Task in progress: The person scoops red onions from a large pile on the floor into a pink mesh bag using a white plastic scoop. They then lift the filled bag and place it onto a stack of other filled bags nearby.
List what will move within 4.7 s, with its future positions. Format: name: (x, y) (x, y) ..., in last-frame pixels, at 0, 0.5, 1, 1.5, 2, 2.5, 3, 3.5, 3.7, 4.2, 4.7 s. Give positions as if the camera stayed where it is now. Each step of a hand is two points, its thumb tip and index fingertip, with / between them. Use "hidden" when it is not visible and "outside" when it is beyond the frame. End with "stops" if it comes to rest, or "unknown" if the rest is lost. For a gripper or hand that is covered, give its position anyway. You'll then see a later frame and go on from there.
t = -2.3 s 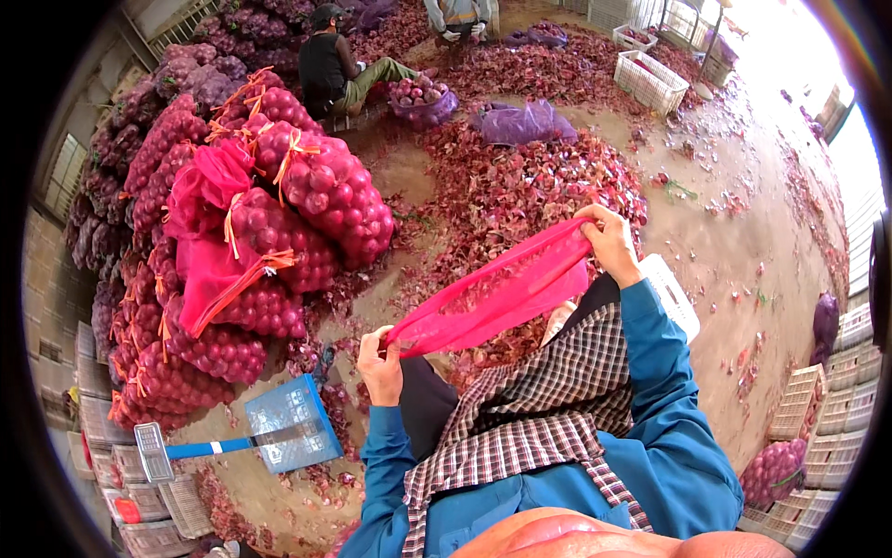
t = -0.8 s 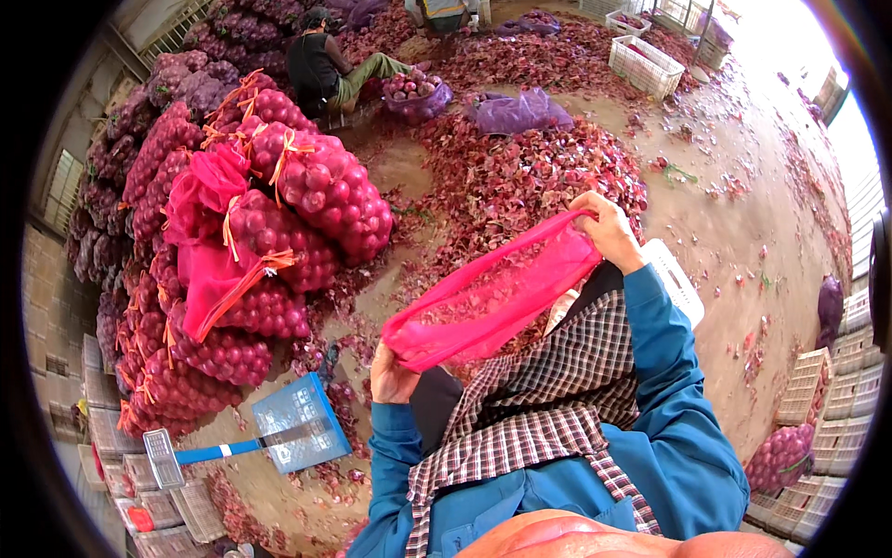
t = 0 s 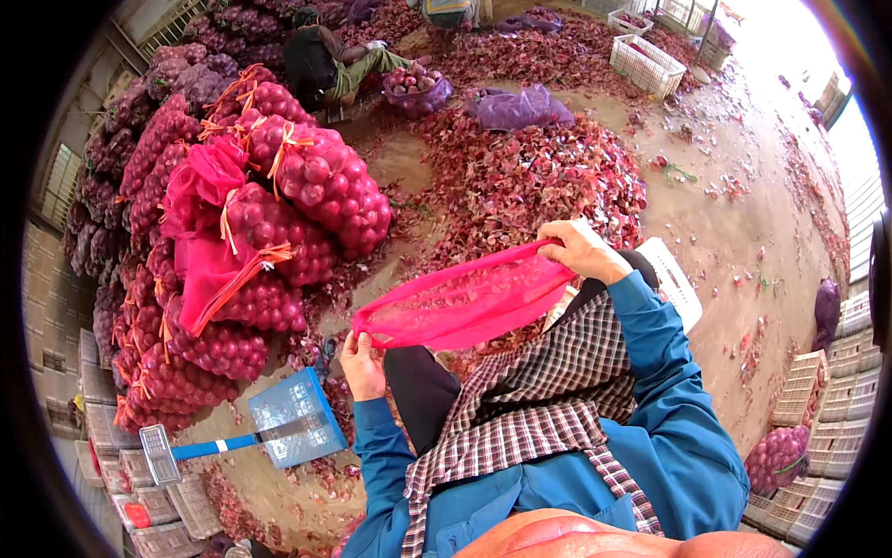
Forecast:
pink mesh bag: (466, 300) (482, 295) (457, 303) (458, 310) (502, 283) (507, 287) (476, 294) (495, 292) (467, 304) (464, 300) (509, 279)
left hand: (361, 333)/(362, 326) (383, 346)/(392, 336) (322, 328)/(332, 312) (341, 335)/(331, 326) (394, 327)/(401, 323) (402, 332)/(416, 336) (365, 320)/(370, 308) (371, 329)/(389, 340) (343, 328)/(354, 321) (362, 331)/(363, 320) (405, 329)/(403, 321)
right hand: (544, 251)/(545, 241) (573, 213)/(567, 206) (550, 277)/(537, 275) (543, 275)/(538, 274) (582, 201)/(576, 197) (581, 211)/(575, 197) (567, 237)/(557, 223) (576, 213)/(566, 206) (560, 260)/(543, 248) (563, 235)/(557, 227) (591, 207)/(582, 195)

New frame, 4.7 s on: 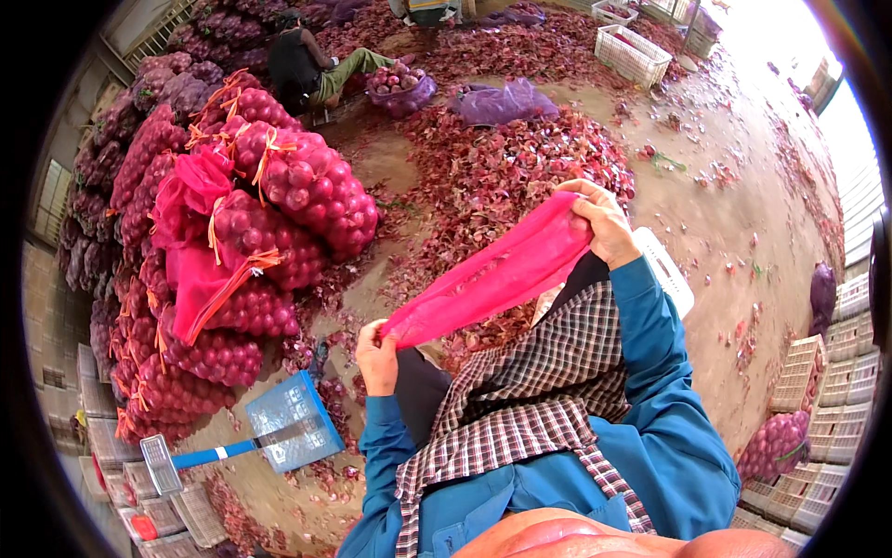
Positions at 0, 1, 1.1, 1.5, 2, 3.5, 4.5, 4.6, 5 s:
pink mesh bag: (491, 276) (458, 289) (456, 291) (499, 296) (458, 289) (466, 292) (458, 294) (459, 293) (496, 285)
left hand: (391, 330)/(388, 322) (345, 328)/(339, 322) (350, 327)/(345, 319) (391, 351)/(412, 342) (347, 330)/(341, 319) (355, 325)/(362, 315) (356, 329)/(354, 320) (356, 329)/(354, 320) (383, 348)/(407, 355)
right hand: (571, 201)/(561, 189) (547, 234)/(535, 228) (552, 226)/(540, 219) (576, 201)/(566, 189) (550, 230)/(542, 220) (546, 248)/(549, 256) (548, 248)/(537, 234) (548, 246)/(538, 232) (576, 191)/(566, 179)

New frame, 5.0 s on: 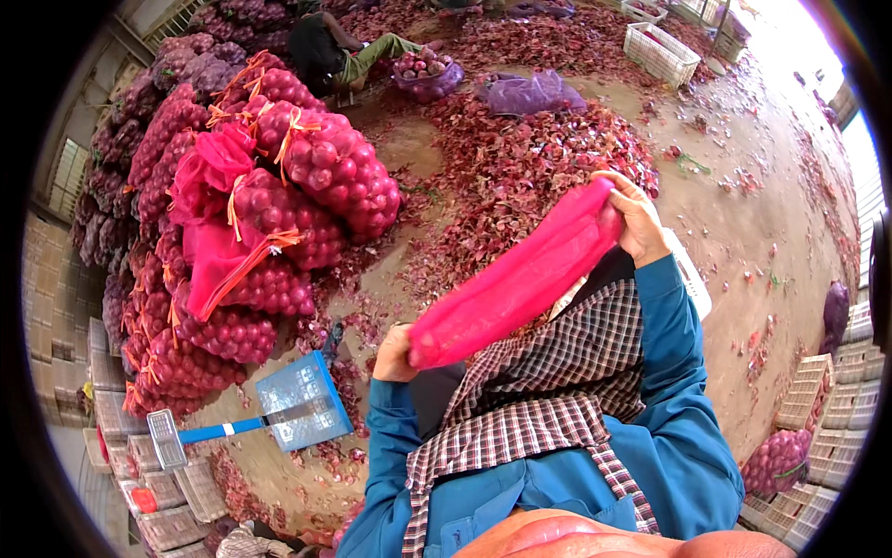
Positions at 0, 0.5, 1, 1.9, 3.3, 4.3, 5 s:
pink mesh bag: (519, 276) (487, 270) (491, 271) (515, 271) (490, 276) (493, 281) (510, 265)
left hand: (400, 333)/(424, 341) (380, 312)/(380, 302) (351, 324)/(370, 299) (408, 318)/(428, 313) (377, 316)/(391, 312) (348, 323)/(377, 322) (409, 309)/(417, 306)
right hand: (604, 186)/(594, 174) (580, 219)/(572, 197) (592, 200)/(578, 197) (597, 183)/(587, 178) (586, 210)/(575, 194) (593, 193)/(580, 195) (602, 191)/(593, 180)

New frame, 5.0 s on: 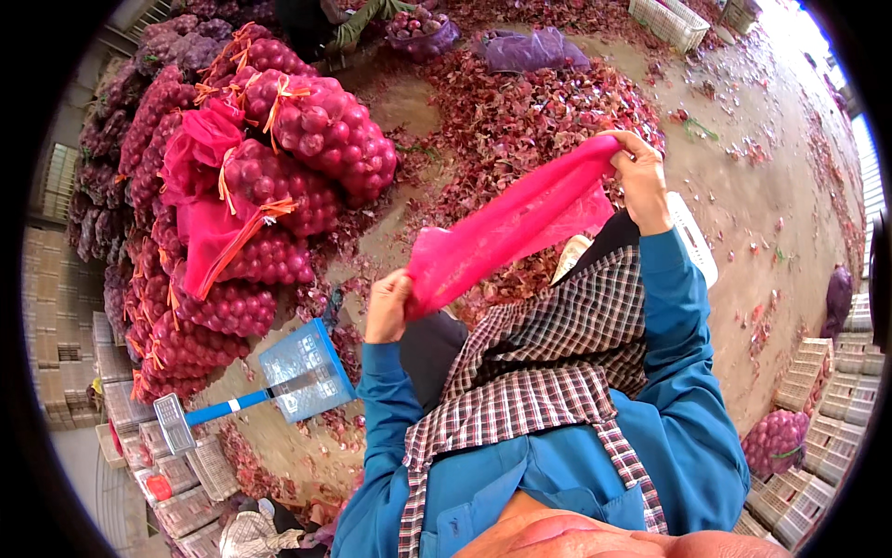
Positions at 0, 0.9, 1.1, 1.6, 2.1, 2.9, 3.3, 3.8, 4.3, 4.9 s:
pink mesh bag: (511, 227) (506, 238) (483, 238) (501, 231) (488, 227) (533, 234) (552, 237) (459, 256) (479, 256) (496, 253)
left hand: (405, 275)/(414, 271) (377, 284)/(401, 280) (350, 278)/(363, 267) (386, 274)/(402, 262) (376, 270)/(372, 261) (441, 284)/(453, 287) (479, 298)/(476, 316) (324, 275)/(336, 263) (370, 283)/(373, 271) (396, 281)/(414, 289)
right hand: (610, 151)/(601, 139) (604, 150)/(591, 155) (583, 191)/(575, 196) (600, 151)/(593, 143) (582, 181)/(578, 163) (609, 150)/(615, 142) (620, 140)/(613, 131) (554, 233)/(546, 224) (564, 210)/(559, 197) (573, 190)/(575, 178)

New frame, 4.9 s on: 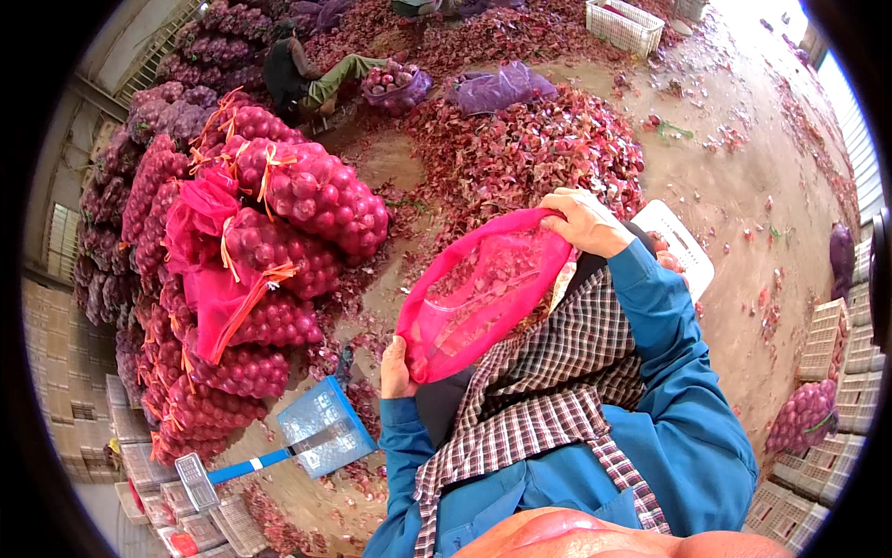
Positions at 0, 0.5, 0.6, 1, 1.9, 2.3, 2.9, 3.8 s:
pink mesh bag: (484, 294) (487, 297) (487, 296) (492, 277) (463, 292) (461, 298) (482, 296) (475, 281)
left hand: (395, 333)/(413, 338) (407, 337)/(423, 338) (411, 337)/(421, 332) (422, 338)/(421, 327) (332, 338)/(347, 319) (365, 341)/(373, 327) (388, 342)/(403, 328) (363, 328)/(375, 325)
right hand: (545, 222)/(546, 210) (545, 225)/(547, 212) (546, 224)/(547, 212) (553, 204)/(546, 191) (532, 240)/(539, 259) (532, 233)/(531, 226) (534, 224)/(529, 217) (526, 208)/(514, 211)

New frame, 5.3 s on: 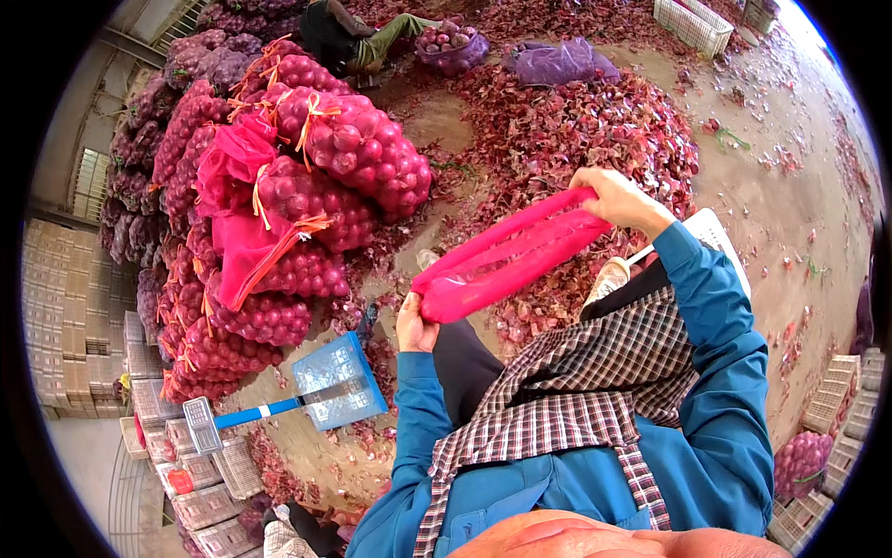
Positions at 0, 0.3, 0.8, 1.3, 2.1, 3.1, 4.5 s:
pink mesh bag: (510, 257) (529, 243) (511, 252) (516, 238) (470, 274) (508, 246) (474, 255)
left hand: (417, 289)/(426, 279) (411, 294)/(439, 278) (409, 296)/(425, 283) (404, 277)/(418, 263) (330, 272)/(346, 257) (419, 285)/(419, 277) (369, 288)/(371, 276)
right hand: (588, 200)/(576, 185) (598, 149)/(586, 153) (595, 182)/(586, 167) (584, 171)/(581, 167) (543, 280)/(546, 270) (561, 185)/(562, 172) (562, 202)/(560, 191)

